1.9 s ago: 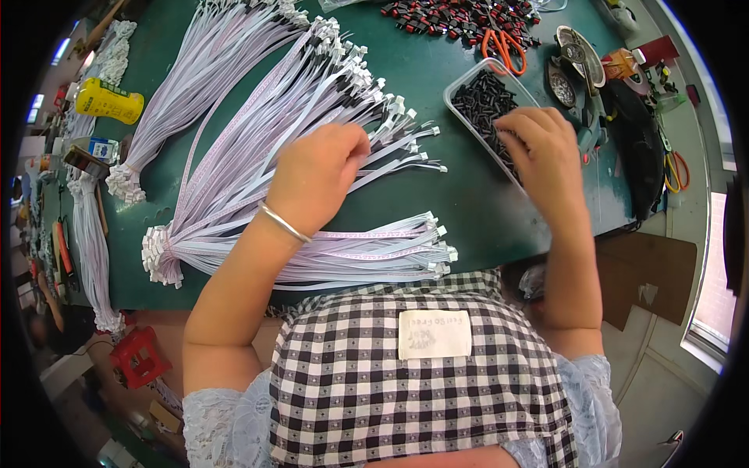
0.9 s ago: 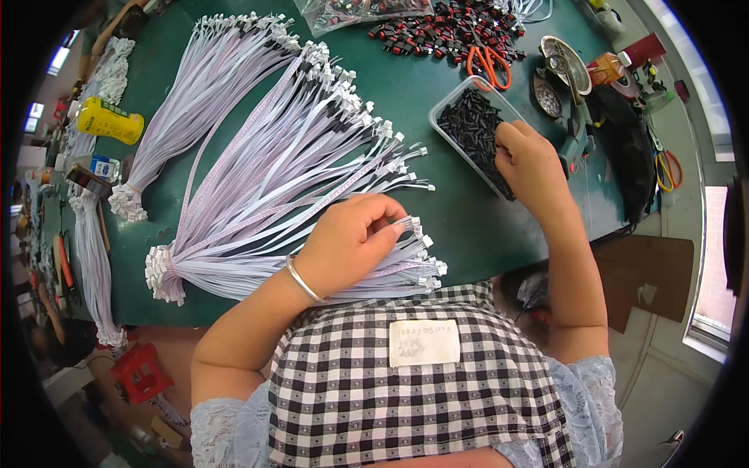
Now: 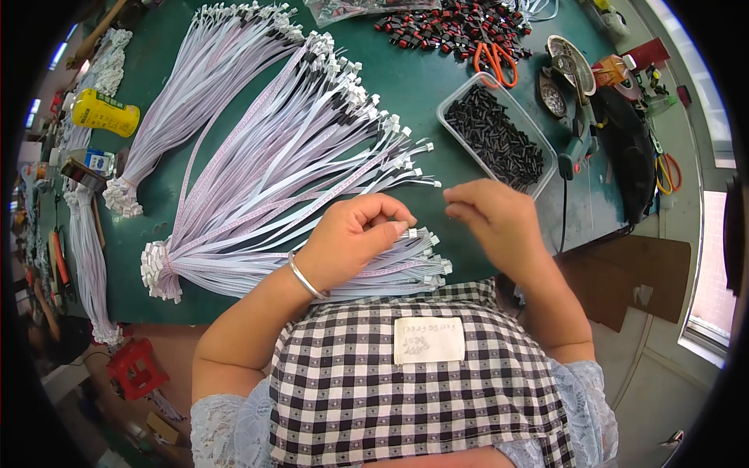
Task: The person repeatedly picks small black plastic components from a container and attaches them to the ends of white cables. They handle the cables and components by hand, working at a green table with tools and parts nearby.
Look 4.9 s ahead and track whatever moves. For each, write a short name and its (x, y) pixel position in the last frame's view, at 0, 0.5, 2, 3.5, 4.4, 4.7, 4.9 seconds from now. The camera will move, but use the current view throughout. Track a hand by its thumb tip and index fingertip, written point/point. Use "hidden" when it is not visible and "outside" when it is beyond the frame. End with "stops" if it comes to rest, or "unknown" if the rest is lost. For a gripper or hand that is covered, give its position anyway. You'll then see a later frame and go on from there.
small black plastic sleeve: (447, 201) (439, 213) (414, 217) hidden hidden hidden hidden
left hand: (401, 230)/(407, 224) (399, 230)/(405, 214) (402, 230)/(398, 224) (385, 206)/(389, 192) (401, 224)/(407, 217) (407, 227)/(406, 223) (406, 226)/(405, 223)
right hand: (457, 207)/(451, 196) (445, 214)/(450, 208) (423, 222)/(419, 210) (509, 161)/(510, 153) (507, 149)/(509, 143) (509, 153)/(508, 144) (499, 160)/(498, 149)

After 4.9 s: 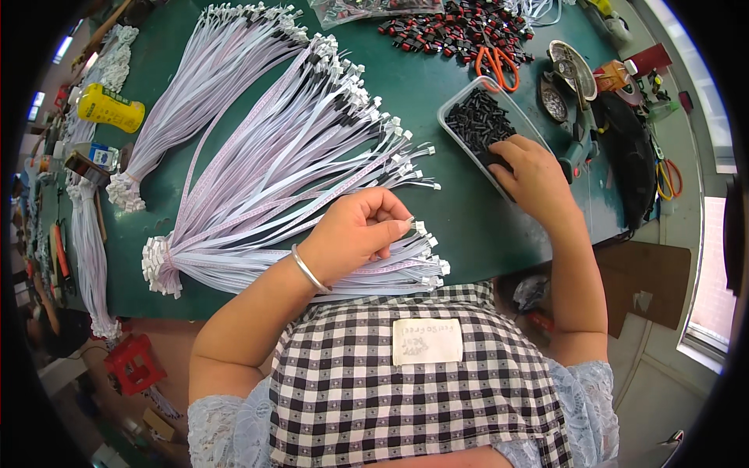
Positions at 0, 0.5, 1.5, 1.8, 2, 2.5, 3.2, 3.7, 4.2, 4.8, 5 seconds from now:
white ribbon cable with connector: (411, 225) (411, 224) (411, 227) (411, 228) (412, 228) (412, 229) (399, 234) (388, 192) hidden hidden hidden
small black plastic sleeve: hidden (498, 155) (421, 218) (419, 217) (418, 219) (416, 221) (414, 225) hidden hidden hidden hidden
right hand: (499, 163)/(498, 152) (501, 155)/(506, 150) (426, 223)/(428, 213) (426, 220)/(427, 212) (427, 222)/(426, 214) (430, 224)/(426, 215) (425, 228)/(423, 219) (412, 204)/(404, 192) (505, 160)/(504, 148) (503, 154)/(510, 149) (506, 160)/(513, 154)

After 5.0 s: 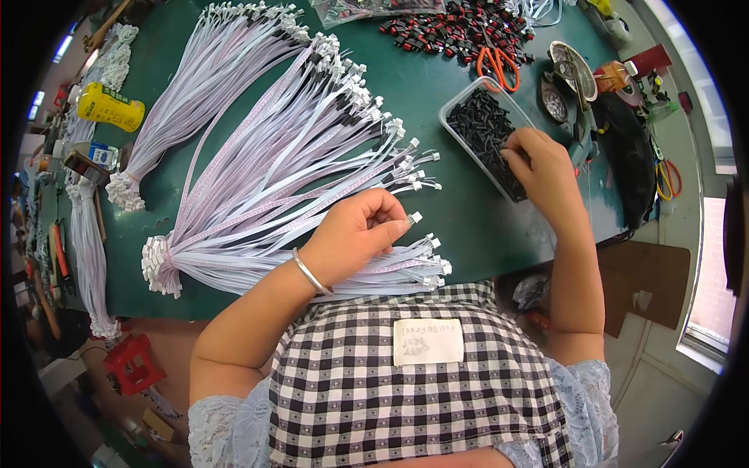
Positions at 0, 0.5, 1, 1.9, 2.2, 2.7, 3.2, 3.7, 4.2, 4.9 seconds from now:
white ribbon cable with connector: (411, 220) (417, 233) (423, 243) (409, 222) (403, 220) (412, 228) (409, 225) (409, 227) (409, 226) (413, 232)
small black plastic sleeve: (502, 147) (419, 220) (422, 232) (441, 203) (490, 209) (464, 249) (418, 208) (416, 217) (414, 218) (415, 229)
left hand: (404, 227)/(399, 225) (408, 242)/(408, 234) (410, 248)/(414, 241) (403, 230)/(398, 223) (394, 225)/(388, 219) (402, 234)/(400, 224) (403, 229)/(397, 225) (404, 232)/(401, 226) (404, 231)/(402, 226) (407, 238)/(403, 230)
right hand: (505, 159)/(513, 154) (422, 220)/(427, 215) (424, 238)/(423, 230) (452, 210)/(448, 202) (496, 216)/(498, 207) (472, 254)/(468, 245) (423, 214)/(421, 204) (425, 220)/(421, 213) (423, 222)/(420, 213) (429, 229)/(424, 222)

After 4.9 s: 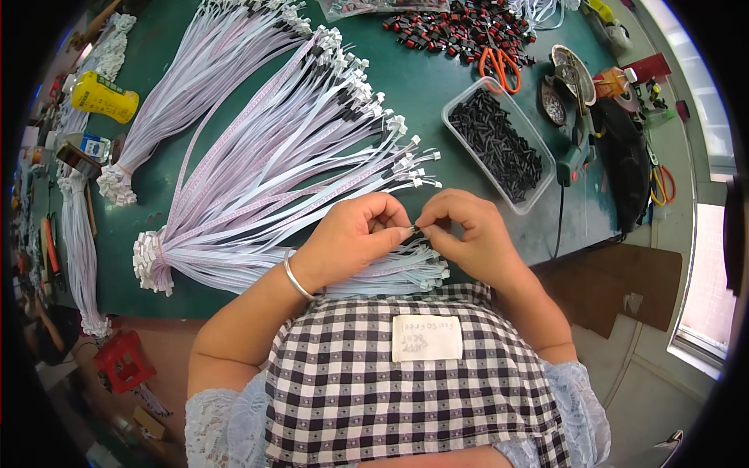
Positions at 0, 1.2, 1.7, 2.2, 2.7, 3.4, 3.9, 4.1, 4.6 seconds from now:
white ribbon cable with connector: (413, 232) (401, 196) hidden hidden hidden hidden hidden hidden hidden
white ribbon cable with connector: hidden hidden (419, 231) (413, 214) (422, 232) stops
small black plastic sleeve: hidden hidden hidden (479, 164) (448, 237) (436, 217) (432, 221) stops
left hand: (406, 238)/(403, 229) (386, 207)/(389, 197) (405, 242)/(406, 232) (404, 223)/(406, 214) (415, 233)/(413, 233) stops
right hand: (428, 228)/(424, 221) (480, 162)/(478, 146) (498, 147)/(495, 139) (485, 171)/(488, 163) (455, 244)/(458, 234) (442, 223)/(442, 214) (439, 225)/(439, 216) stops

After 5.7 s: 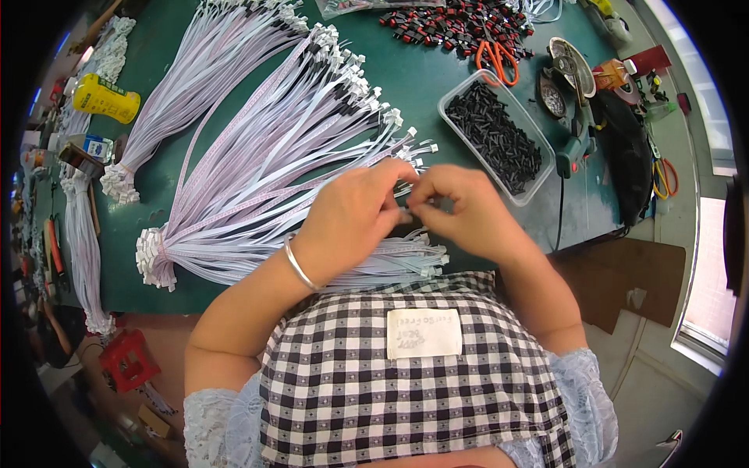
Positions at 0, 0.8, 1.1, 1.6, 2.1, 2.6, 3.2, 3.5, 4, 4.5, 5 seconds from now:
white ribbon cable with connector: hidden hidden (420, 218) (408, 207) (404, 201) (403, 200) (405, 200) (405, 201) (407, 204) (409, 215) (414, 193)
small black plastic sleeve: hidden hidden hidden (495, 160) (424, 205) (421, 204) (417, 201) (416, 201) (416, 207) (408, 222) hidden
left hand: (399, 215)/(410, 181) (414, 246)/(418, 234) (411, 234)/(411, 223) (405, 215)/(404, 209) (400, 212)/(397, 204) (400, 206)/(402, 203) (400, 207)/(401, 205) (400, 208)/(401, 204) (402, 216)/(404, 207) (398, 229)/(400, 190) (392, 200)/(413, 175)
right hand: (421, 211)/(418, 201) (498, 151)/(498, 143) (494, 143)/(502, 140) (494, 164)/(496, 159) (430, 207)/(427, 199) (429, 200)/(426, 193) (425, 203)/(420, 196) (423, 205)/(420, 198) (424, 207)/(422, 200) (415, 219)/(413, 213) (425, 202)/(426, 180)

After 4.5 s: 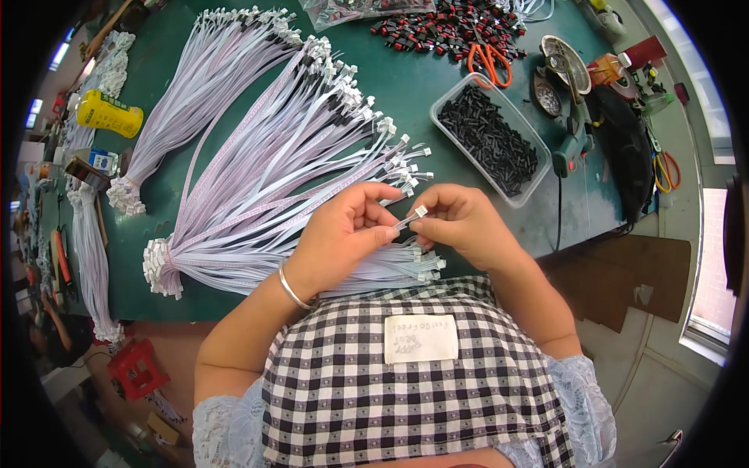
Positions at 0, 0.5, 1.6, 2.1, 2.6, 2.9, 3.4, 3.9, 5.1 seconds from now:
white ribbon cable with connector: (406, 220) (411, 199) hidden hidden hidden hidden hidden hidden hidden
few white ribbon cables with connectors: hidden hidden hidden (380, 210) (394, 204) (407, 207) (404, 210) (404, 211) (382, 199)
left hand: (395, 235)/(398, 196) (390, 206)/(409, 181) (299, 178)/(312, 173) (339, 233)/(346, 213) (383, 214)/(390, 201) (400, 218)/(400, 211) (400, 218)/(397, 216) (400, 221)/(397, 218) (398, 217)/(390, 196)
right hand: (413, 224)/(411, 218) (422, 207)/(423, 185) (408, 244)/(384, 229) (413, 276)/(400, 254) (421, 272)/(419, 248) (498, 152)/(496, 139) (502, 149)/(506, 145) (502, 163)/(498, 154) (404, 220)/(398, 206)

